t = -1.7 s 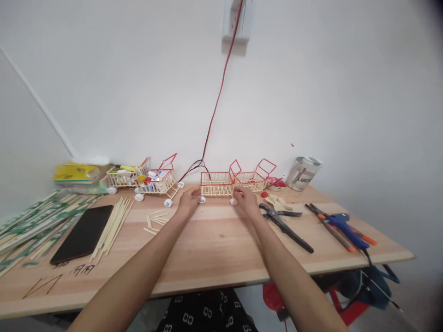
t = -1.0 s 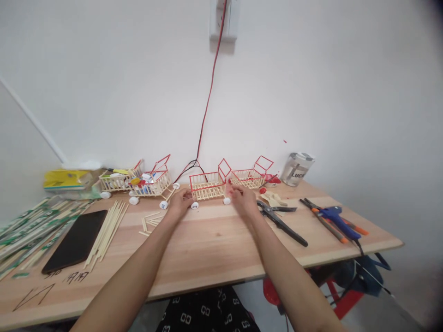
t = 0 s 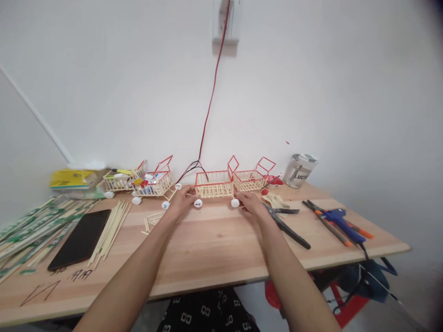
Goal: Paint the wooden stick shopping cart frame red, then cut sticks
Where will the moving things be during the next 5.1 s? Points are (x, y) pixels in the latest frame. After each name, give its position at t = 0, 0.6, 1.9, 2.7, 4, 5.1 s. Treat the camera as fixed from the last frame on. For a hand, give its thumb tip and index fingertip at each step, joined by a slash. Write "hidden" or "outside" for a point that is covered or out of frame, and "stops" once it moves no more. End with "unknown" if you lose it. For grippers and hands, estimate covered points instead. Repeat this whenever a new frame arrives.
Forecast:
wooden stick shopping cart with red rim and white wheels: (215, 185) (220, 178) (215, 187) (219, 183) stops
left hand: (199, 196)/(194, 197) (204, 194)/(202, 191) (204, 200)/(202, 198) (208, 196)/(208, 193) (204, 204)/(214, 207) (121, 225)/(119, 230)
right hand: (235, 194)/(234, 201) (241, 185)/(237, 193) unknown

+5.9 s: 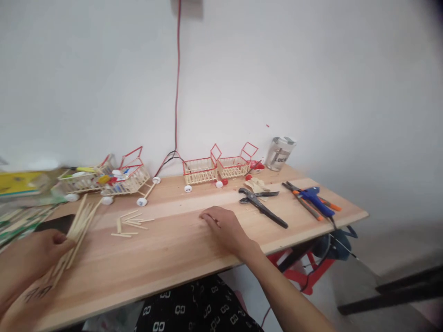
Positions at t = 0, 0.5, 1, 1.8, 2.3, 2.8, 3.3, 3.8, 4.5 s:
long wooden stick: hidden (179, 211) (181, 214) (191, 217) (191, 204) (190, 216) (195, 213) (196, 211) (189, 211)
long wooden stick: hidden (182, 224) (201, 211) (192, 224) (193, 205) (192, 216) (197, 213) (197, 212) (191, 211)
right hand: (206, 216)/(201, 219) (184, 221)/(183, 229) (201, 211)/(201, 220) (190, 216)/(192, 222) (188, 216)/(190, 222) (187, 214)/(194, 223) (193, 211)/(200, 220) (192, 211)/(198, 218) (182, 221)/(186, 226)

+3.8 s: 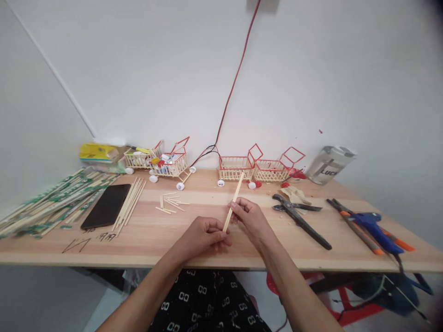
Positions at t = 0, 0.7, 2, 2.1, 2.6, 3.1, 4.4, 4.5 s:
long wooden stick: (233, 204) (227, 202) (223, 190) (223, 191) (220, 196) (222, 196) (229, 190) (230, 189)
long wooden stick: (234, 205) (229, 203) (226, 191) (225, 191) (223, 197) (224, 197) (234, 192) (234, 192)
left hand: (232, 235)/(228, 238) (225, 236)/(224, 238) (223, 212)/(222, 222) (225, 214)/(222, 223) (227, 218)/(222, 225) (227, 219)/(222, 227) (217, 213)/(215, 220) (216, 211)/(215, 219)
right hand: (229, 203)/(232, 211) (221, 210)/(222, 215) (220, 199)/(219, 203) (220, 201)/(219, 205) (218, 204)/(217, 207) (218, 205)/(223, 211) (234, 191)/(232, 190) (232, 190)/(232, 191)

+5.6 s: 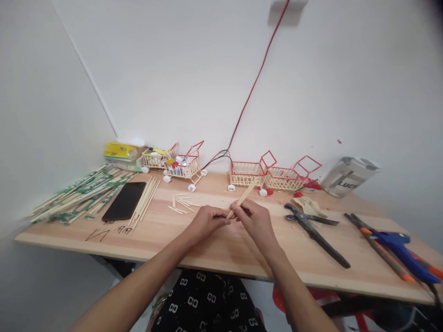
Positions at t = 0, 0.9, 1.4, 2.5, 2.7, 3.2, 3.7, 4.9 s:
long wooden stick: (241, 198) (247, 186) (249, 186) (248, 182) (248, 182) (248, 183) (244, 186) (235, 210)
long wooden stick: (243, 200) (248, 187) (250, 187) (249, 184) (248, 184) (248, 184) (245, 188) (236, 211)
left hand: (230, 222)/(233, 225) (233, 187)/(232, 192) (233, 186)/(231, 190) (234, 182)/(234, 185) (234, 182)/(233, 186) (232, 182)/(232, 185) (225, 187)/(226, 191) (231, 213)/(234, 217)
right hand: (233, 205)/(233, 214) (263, 179)/(266, 186) (272, 182)/(268, 191) (268, 185)/(266, 187) (267, 185)/(265, 188) (267, 185)/(265, 187) (265, 188)/(263, 192) (239, 213)/(237, 216)

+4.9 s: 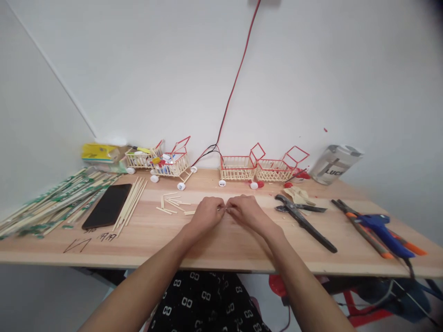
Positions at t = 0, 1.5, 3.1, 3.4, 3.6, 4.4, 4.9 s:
long wooden stick: (226, 207) (227, 193) (224, 191) (223, 189) (221, 190) (222, 194) (223, 195)
long wooden stick: (227, 207) (220, 217) stops
black cutting pliers: (302, 219) (334, 201) (278, 205) (249, 224) (247, 222) (231, 214) (230, 214)
left hand: (221, 210)/(225, 214) (229, 196)/(228, 200) (226, 192)/(227, 197) (223, 189)/(219, 192) (224, 190)/(220, 194) (223, 194)/(221, 197) (223, 196)/(220, 198)
right hand: (230, 209)/(228, 212) (331, 207)/(329, 218) (279, 198)/(270, 201) (259, 222)/(245, 232) (252, 222)/(247, 234) (232, 218)/(236, 225) (232, 219)/(237, 226)

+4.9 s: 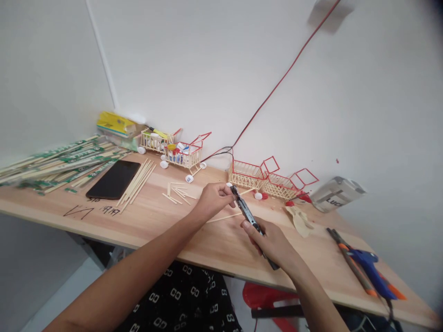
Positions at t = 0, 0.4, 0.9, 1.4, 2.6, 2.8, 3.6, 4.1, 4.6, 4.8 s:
black cutting pliers: (251, 218) (249, 217) (247, 215) (253, 205) (250, 209) (250, 210) (251, 208) stops
left hand: (236, 198)/(232, 199) (234, 198)/(232, 200) (233, 196)/(234, 200) (232, 196)/(232, 200) (226, 200)/(225, 204) (226, 201)/(226, 206) stops
right hand: (242, 222)/(242, 231) (240, 221)/(247, 235) (240, 219)/(245, 233) (248, 212)/(253, 228) (246, 211)/(256, 235) (247, 213)/(256, 237) (248, 211)/(257, 234) (245, 210)/(254, 234) stops

